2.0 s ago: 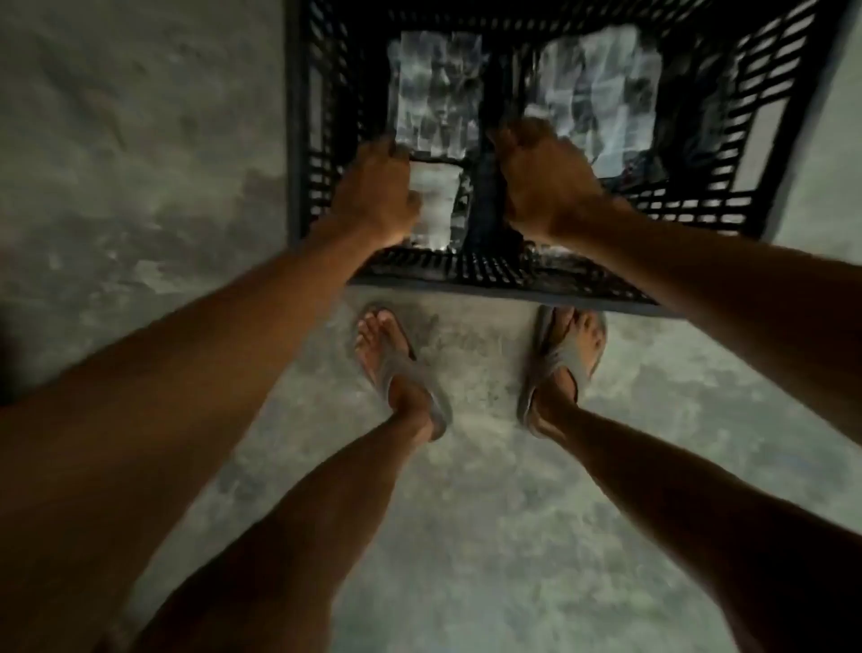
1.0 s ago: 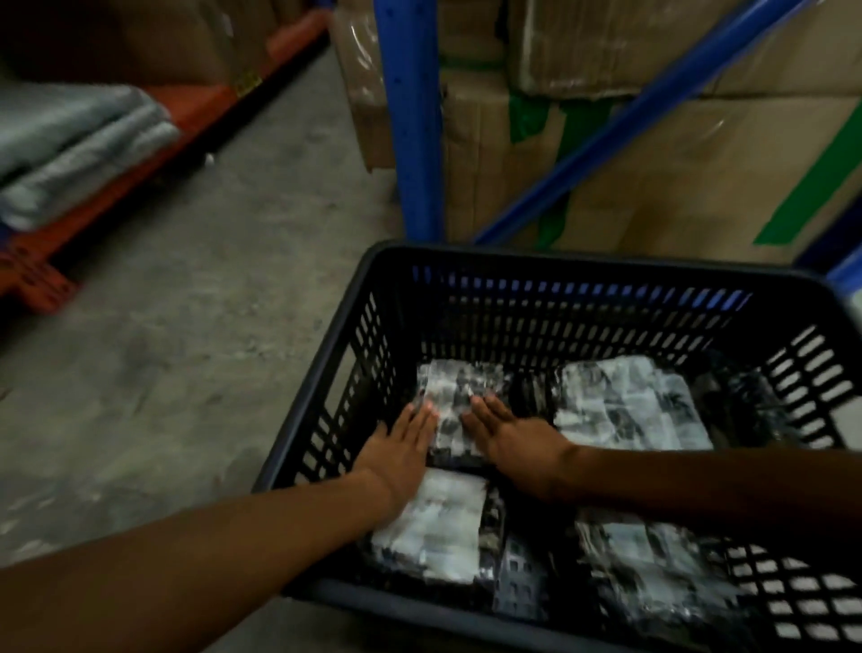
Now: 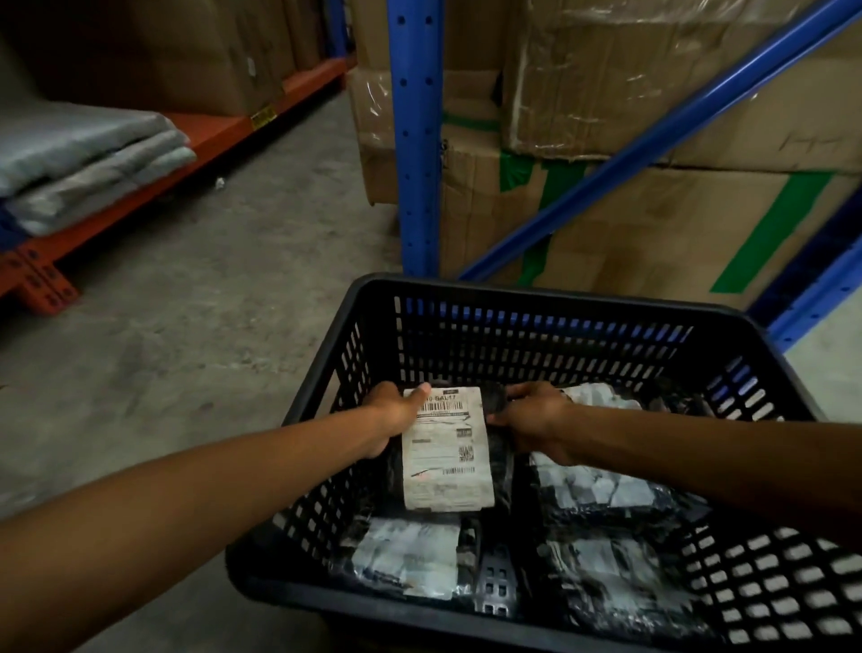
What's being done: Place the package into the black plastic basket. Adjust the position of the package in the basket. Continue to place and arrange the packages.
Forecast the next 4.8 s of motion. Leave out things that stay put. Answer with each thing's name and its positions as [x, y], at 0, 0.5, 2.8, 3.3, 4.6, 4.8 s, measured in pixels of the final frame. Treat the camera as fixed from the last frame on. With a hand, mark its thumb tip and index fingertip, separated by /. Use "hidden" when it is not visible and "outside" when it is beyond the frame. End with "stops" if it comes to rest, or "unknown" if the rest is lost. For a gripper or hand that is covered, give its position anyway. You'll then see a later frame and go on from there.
black plastic-wrapped package with white label: [447, 448] [437, 438] [435, 485] hidden hidden hidden
black plastic-wrapped package with white label: [408, 559] [408, 559] [443, 426] [441, 422] hidden hidden
large black plastic-wrapped package with white label: [599, 458] [599, 458] [599, 458] [599, 458] [438, 403] [436, 404]
left hand: [426, 382]/[401, 398] [427, 393]/[392, 384] [419, 420]/[397, 410] [533, 525]/[556, 426] [422, 355]/[380, 356] [437, 377]/[379, 345]
right hand: [485, 425]/[482, 408] [465, 411]/[486, 400] [461, 405]/[481, 399] [626, 504]/[599, 421] [457, 362]/[474, 353] [448, 371]/[502, 352]

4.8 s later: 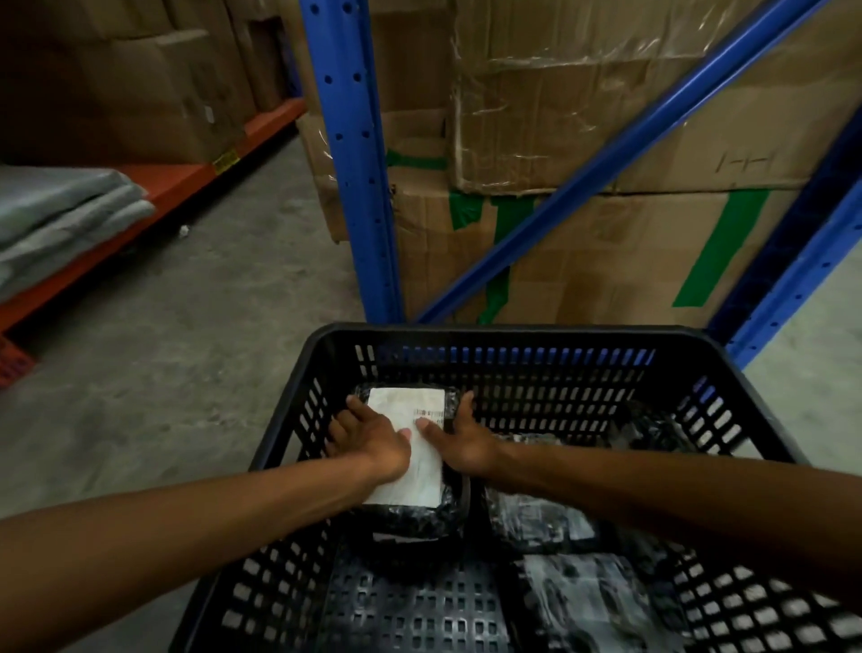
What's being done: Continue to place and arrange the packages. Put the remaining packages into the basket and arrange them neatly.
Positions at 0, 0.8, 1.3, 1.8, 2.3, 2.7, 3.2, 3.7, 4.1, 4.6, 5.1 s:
black plastic-wrapped package with smudged label: [541, 509] [541, 509] [542, 474] [570, 417] [560, 473] [549, 492] [546, 485] [557, 497] [557, 497] hidden hidden
black plastic-wrapped package with white label: [590, 603] [590, 603] [590, 603] [590, 603] [590, 603] [590, 603] [590, 603] [592, 619] [617, 617] [625, 499] [553, 470]
left hand: [405, 425]/[344, 396] [516, 498]/[505, 447] [475, 521]/[517, 449] [507, 326]/[505, 368] [535, 454]/[499, 433] [522, 467]/[471, 423] [515, 481]/[499, 435] outside/[574, 634] [576, 573]/[562, 582] [525, 401]/[556, 446] [538, 453]/[484, 425]
right hand: [417, 416]/[472, 388] [577, 506]/[558, 460] [583, 533]/[563, 450] [609, 377]/[604, 347] [568, 453]/[586, 401] [565, 488]/[591, 419] [569, 498]/[554, 467] outside [653, 589]/[671, 612] [632, 439]/[622, 453] [553, 459]/[591, 415]

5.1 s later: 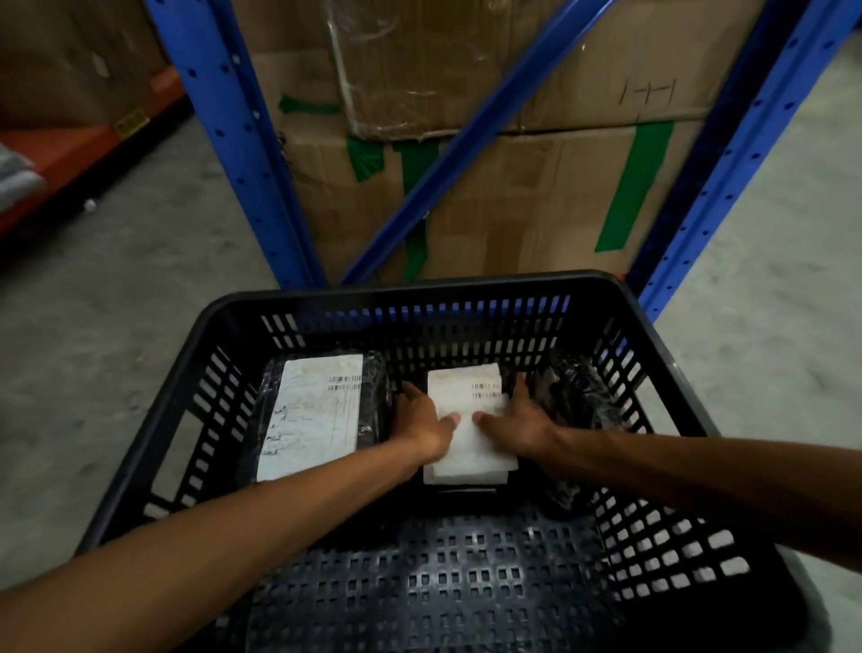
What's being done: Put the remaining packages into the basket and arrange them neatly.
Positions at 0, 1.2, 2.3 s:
black plastic-wrapped package with white label: [467, 424] [472, 446] [472, 446]
black plastic-wrapped package with white label: [579, 411] [570, 419] [465, 408]
left hand: [461, 409]/[411, 387] [601, 492]/[588, 487] [422, 380]/[405, 372]
right hand: [475, 413]/[515, 367] [588, 439]/[572, 429] [471, 390]/[497, 364]

